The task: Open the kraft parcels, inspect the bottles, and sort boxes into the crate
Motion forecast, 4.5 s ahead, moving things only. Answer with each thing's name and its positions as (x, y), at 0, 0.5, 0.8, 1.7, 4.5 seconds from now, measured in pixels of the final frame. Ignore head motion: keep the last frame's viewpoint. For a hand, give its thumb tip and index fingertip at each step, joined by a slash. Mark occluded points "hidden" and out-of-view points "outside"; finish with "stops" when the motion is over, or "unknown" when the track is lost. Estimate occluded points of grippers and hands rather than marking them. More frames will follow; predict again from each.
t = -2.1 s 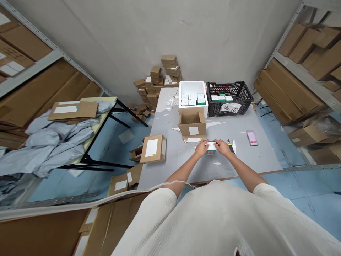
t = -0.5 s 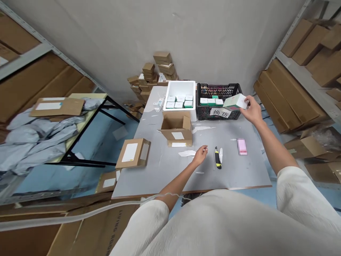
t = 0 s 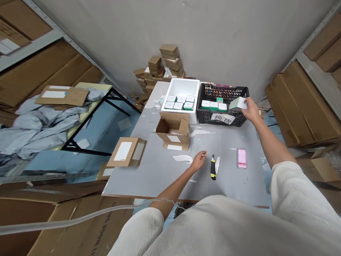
small white and green product box: (238, 105) (230, 108) (231, 107) (222, 109) (222, 109)
left hand: (206, 154)/(207, 153) (205, 151)/(207, 150) (206, 151)/(208, 148) (184, 154)/(186, 148) (115, 166)/(114, 157)
right hand: (241, 108)/(243, 102) (230, 113)/(231, 108) (230, 114)/(230, 110) (202, 139)/(199, 136) (137, 157)/(139, 152)

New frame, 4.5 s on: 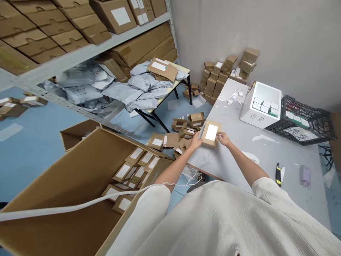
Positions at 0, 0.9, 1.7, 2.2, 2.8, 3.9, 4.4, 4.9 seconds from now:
taped kraft parcel with white labels: (211, 134) (243, 144) (247, 150) (247, 151) (252, 151) (250, 152) (249, 155) (253, 151)
left hand: (203, 139)/(201, 131) (239, 153)/(237, 143) (242, 148)/(242, 139) (240, 150)/(236, 138) (244, 145)/(239, 143) (240, 147)/(237, 142) (242, 149)/(238, 140) (243, 149)/(240, 141)
right hand: (217, 137)/(216, 134) (247, 154)/(248, 152) (254, 161)/(256, 162) (256, 157)/(259, 151) (266, 155)/(265, 153) (265, 157)/(263, 155) (261, 156)/(263, 152) (266, 155)/(265, 152)

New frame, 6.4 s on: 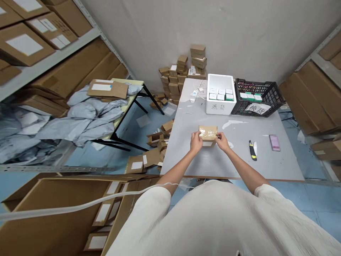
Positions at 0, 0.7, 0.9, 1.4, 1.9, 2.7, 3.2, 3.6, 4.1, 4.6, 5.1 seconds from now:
taped kraft parcel with white labels: (208, 135) (217, 135) (215, 137) (217, 140) (227, 142) stops
black and yellow utility knife: (252, 151) (252, 151) (252, 151) (252, 151) (252, 151) (248, 147) (242, 136) (229, 140) stops
left hand: (199, 138)/(201, 133) (222, 138)/(219, 131) (209, 139)/(206, 131) (207, 145)/(207, 136) unknown
right hand: (215, 139)/(216, 136) (226, 138)/(226, 134) (222, 140)/(222, 137) (226, 144)/(227, 142) (238, 147)/(238, 145) (247, 152)/(249, 150) (243, 139)/(242, 138) (231, 142)/(229, 140) (230, 141)/(229, 141) stops

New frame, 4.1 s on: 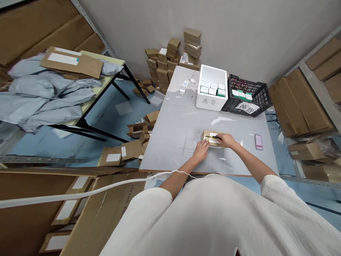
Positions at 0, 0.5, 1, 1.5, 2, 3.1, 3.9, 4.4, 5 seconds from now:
black and yellow utility knife: (215, 137) (215, 137) (216, 137) (219, 137) (231, 139) (234, 142) (232, 145) (231, 147) (235, 146)
left hand: (205, 151)/(212, 143) (205, 151)/(212, 144) (205, 151)/(212, 143) (205, 151)/(211, 144) (205, 151)/(211, 143) (211, 146)/(215, 140) (208, 147)/(212, 141) (208, 147)/(212, 141) (213, 143)/(215, 136)
right hand: (217, 139)/(216, 138) (217, 139)/(215, 138) (216, 138)/(216, 137) (221, 138)/(220, 139) (232, 140)/(231, 141) (235, 144)/(233, 144) (228, 147)/(230, 149) (228, 147)/(229, 150) (232, 145)/(233, 148)

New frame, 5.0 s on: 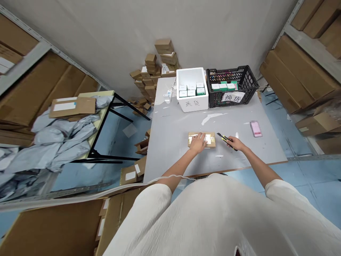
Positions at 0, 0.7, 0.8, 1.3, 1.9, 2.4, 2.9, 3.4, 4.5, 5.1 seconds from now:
black and yellow utility knife: (226, 140) (221, 141) (221, 141) (224, 138) (209, 132) (211, 137) (217, 130) (216, 141) (221, 141) (221, 139)
left hand: (206, 143)/(206, 135) (204, 141)/(209, 131) (204, 141)/(209, 132) (203, 142)/(208, 133) (203, 147)/(204, 140) (199, 140)/(200, 136) (208, 146)/(210, 133) (205, 146)/(209, 138) (204, 147)/(208, 141) (203, 138)/(206, 133)
right hand: (224, 140)/(227, 142) (222, 144)/(220, 140) (223, 144)/(221, 139) (226, 141)/(225, 137) (212, 135)/(211, 133) (211, 141)/(212, 139) (216, 133)/(218, 133) (214, 138)/(215, 141) (220, 143)/(223, 144) (223, 140)/(222, 140)

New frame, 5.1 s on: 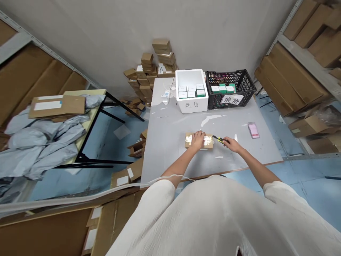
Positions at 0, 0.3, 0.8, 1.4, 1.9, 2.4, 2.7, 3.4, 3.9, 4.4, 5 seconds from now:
taped kraft parcel with white labels: (199, 141) (199, 141) (199, 141) (199, 142) (198, 142) (202, 143) (203, 142) (204, 146) (204, 141) (202, 137) (202, 136)
black and yellow utility knife: (222, 141) (218, 143) (219, 143) (228, 139) (224, 141) (217, 139) (219, 141) (220, 144) (221, 136) (210, 133) (202, 134)
left hand: (203, 139)/(206, 134) (203, 141)/(206, 135) (201, 142)/(206, 134) (203, 142)/(204, 136) (197, 150)/(191, 140) (194, 141)/(190, 137) (194, 143)/(189, 135) (195, 151)/(187, 142) (192, 144)/(189, 138) (194, 149)/(196, 139) (194, 149)/(197, 140)
right hand: (223, 141)/(222, 141) (221, 147)/(218, 143) (220, 145)/(218, 141) (228, 144)/(229, 141) (223, 145)/(225, 143) (215, 140)/(216, 138) (217, 140)/(219, 139) (218, 141)/(219, 141) (219, 134)/(220, 133) (212, 135)/(210, 134) (203, 135)/(202, 135)

